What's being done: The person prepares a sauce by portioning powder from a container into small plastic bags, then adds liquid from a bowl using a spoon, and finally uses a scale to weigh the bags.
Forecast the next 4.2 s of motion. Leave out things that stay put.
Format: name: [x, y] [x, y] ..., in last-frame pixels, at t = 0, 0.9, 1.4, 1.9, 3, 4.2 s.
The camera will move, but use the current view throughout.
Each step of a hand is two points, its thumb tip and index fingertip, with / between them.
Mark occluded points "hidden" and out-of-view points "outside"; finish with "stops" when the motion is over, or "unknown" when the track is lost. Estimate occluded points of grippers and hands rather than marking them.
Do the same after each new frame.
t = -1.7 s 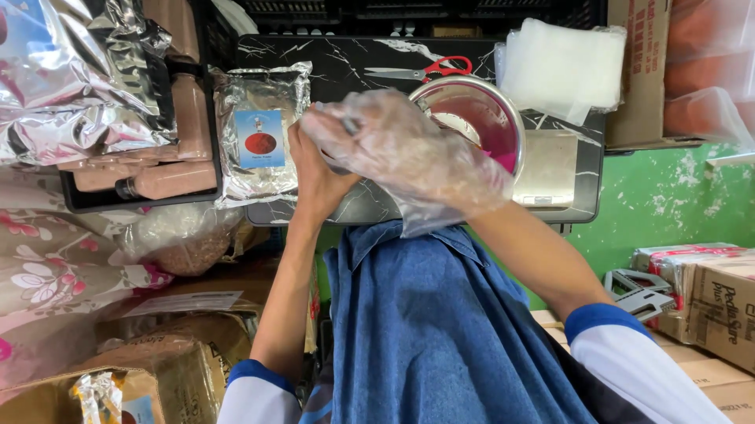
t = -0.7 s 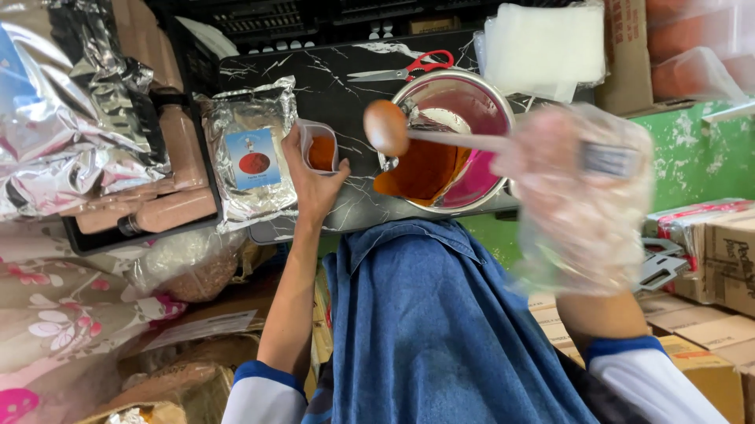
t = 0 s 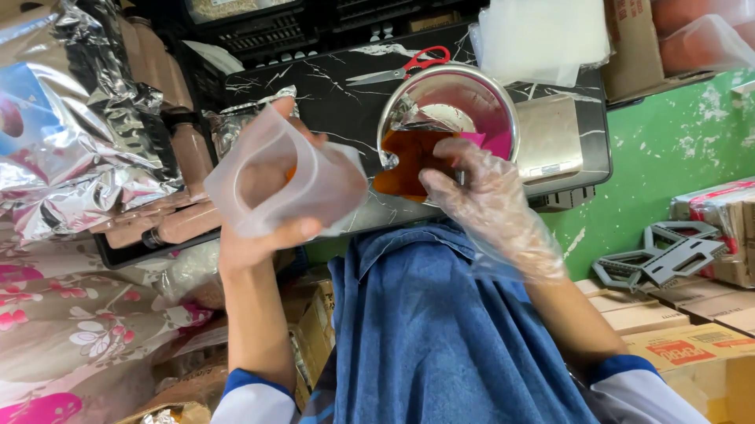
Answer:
small translucent plastic pouch: [287, 179] [620, 112] [611, 120] [611, 120] [518, 275] [347, 174]
left hand: [317, 222]/[286, 106] [645, 140]/[622, 75] [654, 191]/[603, 79] [603, 169]/[543, 101] [593, 307]/[491, 210] [378, 197]/[325, 140]
right hand: [428, 174]/[435, 154] outside [680, 120]/[676, 100] [672, 144]/[680, 119] [503, 187]/[507, 124] [548, 132]/[521, 167]

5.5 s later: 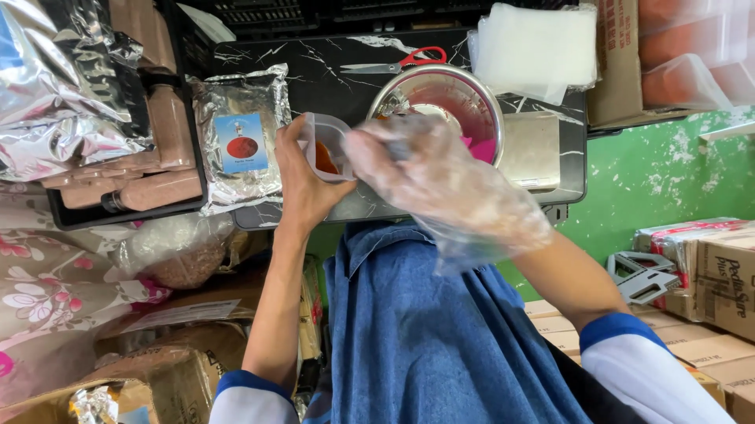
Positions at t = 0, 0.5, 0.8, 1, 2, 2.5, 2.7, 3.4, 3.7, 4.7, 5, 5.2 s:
small translucent plastic pouch: [327, 148] [314, 150] [306, 155] [295, 145] [312, 144] [314, 145] [314, 145] [314, 145] [314, 145] [314, 145] [314, 142] [315, 137]
long-handled metal spoon: [389, 147] [348, 123] [333, 129] [318, 117] [462, 115] [460, 171] [424, 179] [453, 154] [471, 156] [494, 165] [495, 166] [504, 166]
open foil bag of orange powder: [395, 114] [395, 114] [395, 114] [395, 114] [395, 114] [395, 114] [402, 152] [428, 147] [425, 145] [403, 154] stops
left hand: [358, 174]/[304, 117] [362, 165]/[301, 119] [355, 162]/[296, 118] [335, 153]/[286, 113] [352, 160]/[272, 120] [358, 204]/[353, 174] [345, 168]/[359, 143] [360, 159]/[374, 119] [348, 166]/[361, 118] [353, 165]/[271, 124] [353, 150]/[280, 113] [344, 148]/[289, 108]
right hand: [375, 134]/[373, 152] [314, 128]/[318, 107] [288, 115]/[311, 116] [285, 118]/[293, 114] [564, 167]/[538, 120] [486, 188]/[480, 216] [436, 162]/[445, 168] [482, 158]/[473, 176] [528, 152]/[502, 180] [561, 152]/[544, 185] [557, 161]/[552, 187] [582, 151]/[572, 185]

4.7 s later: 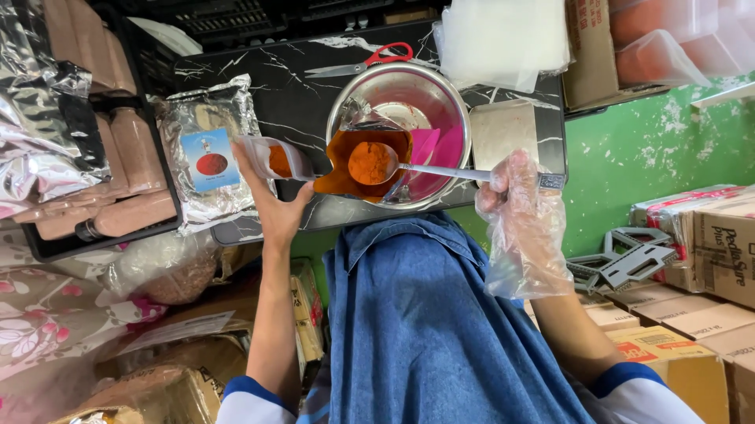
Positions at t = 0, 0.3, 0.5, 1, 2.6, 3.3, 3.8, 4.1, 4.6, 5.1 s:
small translucent plastic pouch: [276, 159] [276, 156] [275, 150] [280, 156] [277, 154] [538, 181] [551, 133] stops
long-handled metal spoon: [448, 172] [446, 175] [452, 175] [378, 157] [402, 176] hidden hidden hidden hidden hidden
left hand: [317, 177]/[226, 143] [318, 160]/[236, 129] [307, 159]/[243, 125] [310, 182]/[247, 121] [301, 161]/[247, 127] [566, 232]/[564, 111] [574, 178]/[548, 92] [525, 194]/[504, 113] [525, 197]/[485, 128] [534, 183]/[509, 121]
right hand: [513, 153]/[499, 189] [508, 165]/[504, 193] [528, 156]/[520, 192] [437, 179]/[444, 179] [457, 215]/[421, 147] [544, 248]/[558, 132] [538, 173]/[559, 111] [569, 188]/[618, 109] [570, 186]/[614, 110] [573, 186]/[615, 115]

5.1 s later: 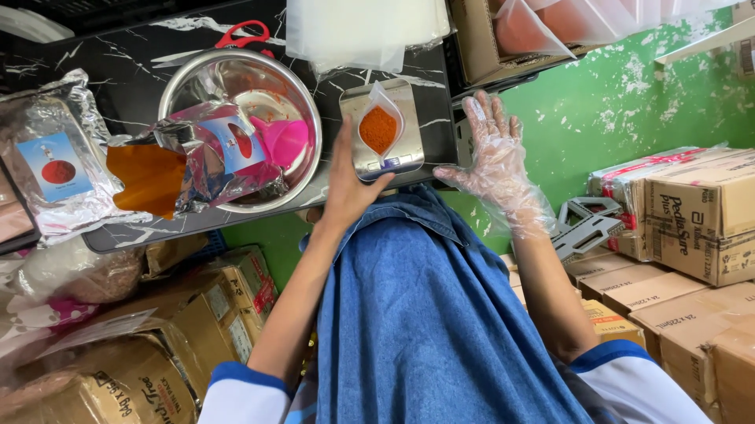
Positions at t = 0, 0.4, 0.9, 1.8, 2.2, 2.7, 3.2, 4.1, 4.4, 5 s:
small translucent plastic pouch: [379, 125] [380, 118] [141, 293] [52, 262] [63, 236] [62, 232] [47, 222] outside [50, 281] [259, 206]
long-handled metal spoon: hidden hidden hidden [107, 200] [166, 233] [64, 238] [67, 220] [180, 183] [172, 204] [157, 243]
left hand: [394, 177]/[347, 113] [391, 138]/[362, 108] [206, 233]/[178, 234] [110, 244]/[39, 239] [97, 227]/[33, 221] [77, 228]/[26, 220] [70, 226]/[8, 218] [73, 250]/outside [175, 282]/[145, 230] [309, 267]/[306, 215]
right hand: [435, 178]/[469, 99] [441, 175]/[482, 105] [188, 182]/[177, 119] [103, 229]/[122, 223] [124, 179]/[157, 196] outside/[76, 254] [15, 174]/[93, 220] [147, 191]/[140, 192] [162, 211]/[145, 187] [290, 228]/[271, 183]

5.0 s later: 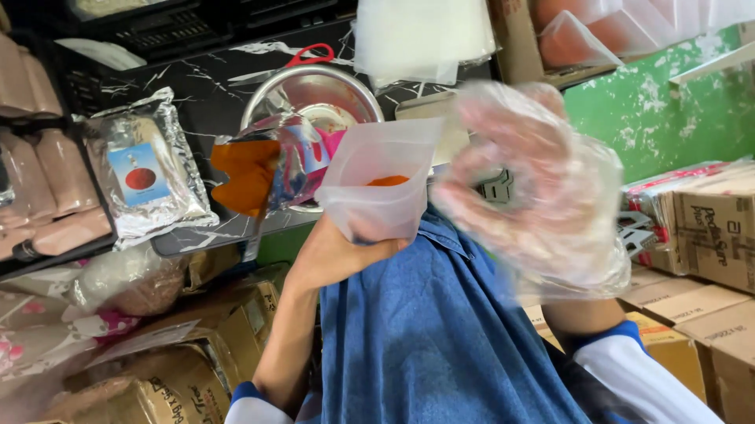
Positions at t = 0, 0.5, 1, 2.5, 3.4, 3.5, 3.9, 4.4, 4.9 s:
small translucent plastic pouch: [377, 179] [394, 152] [451, 139] [446, 131] [100, 322] [103, 288] [138, 228] [151, 213] [156, 210]
long-handled metal spoon: [256, 230] [256, 230] [256, 230] [256, 230] [249, 239] [251, 223] [279, 171] [270, 183] [255, 207]
left hand: [407, 243]/[400, 197] [400, 197]/[390, 147] [448, 150]/[448, 119] [458, 152]/[441, 111] [105, 294]/[116, 256] [176, 255]/[126, 248] [166, 228]/[127, 208] [151, 214]/[126, 193] [153, 211]/[130, 193]
right hand: [441, 179]/[476, 115] [411, 145]/[437, 82] [466, 128]/[461, 111] [555, 138]/[560, 114] [255, 250]/[234, 231] [248, 233]/[235, 218] [293, 193]/[293, 184] [301, 185]/[302, 195] [268, 204]/[265, 205]

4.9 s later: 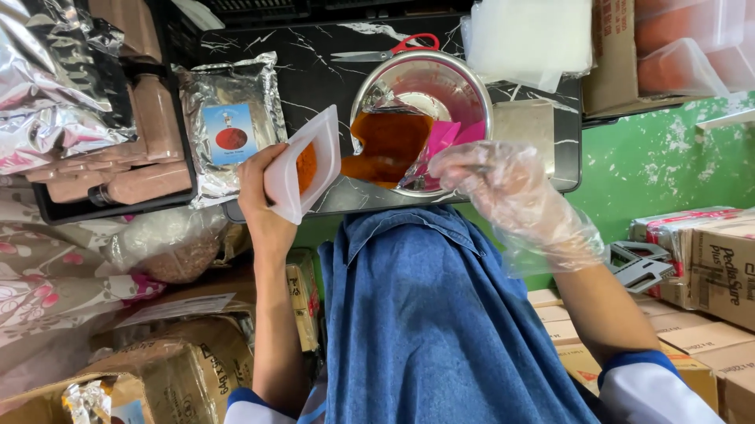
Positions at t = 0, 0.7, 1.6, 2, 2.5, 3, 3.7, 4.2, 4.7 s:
small translucent plastic pouch: [303, 167] [312, 171] [328, 160] [332, 161] [334, 156] [307, 147] [278, 163] [405, 193] [556, 144]
long-handled metal spoon: [433, 177] [428, 181] [495, 156] [443, 152] [448, 151] [495, 133] [425, 174] hidden hidden
left hand: [300, 168]/[283, 147] [308, 171]/[291, 148] [289, 161]/[281, 131] [292, 163]/[280, 134] [297, 157]/[282, 128] [273, 164]/[263, 132] [287, 177]/[255, 152] [443, 252]/[434, 192] [574, 206]/[554, 162]
right hand: [451, 175]/[438, 176] [470, 164]/[462, 165] [610, 108]/[575, 128] [557, 106]/[526, 143] [560, 107]/[529, 145] [632, 98]/[599, 134] [440, 165]/[432, 164] [474, 158]/[479, 101] [716, 115]/outside

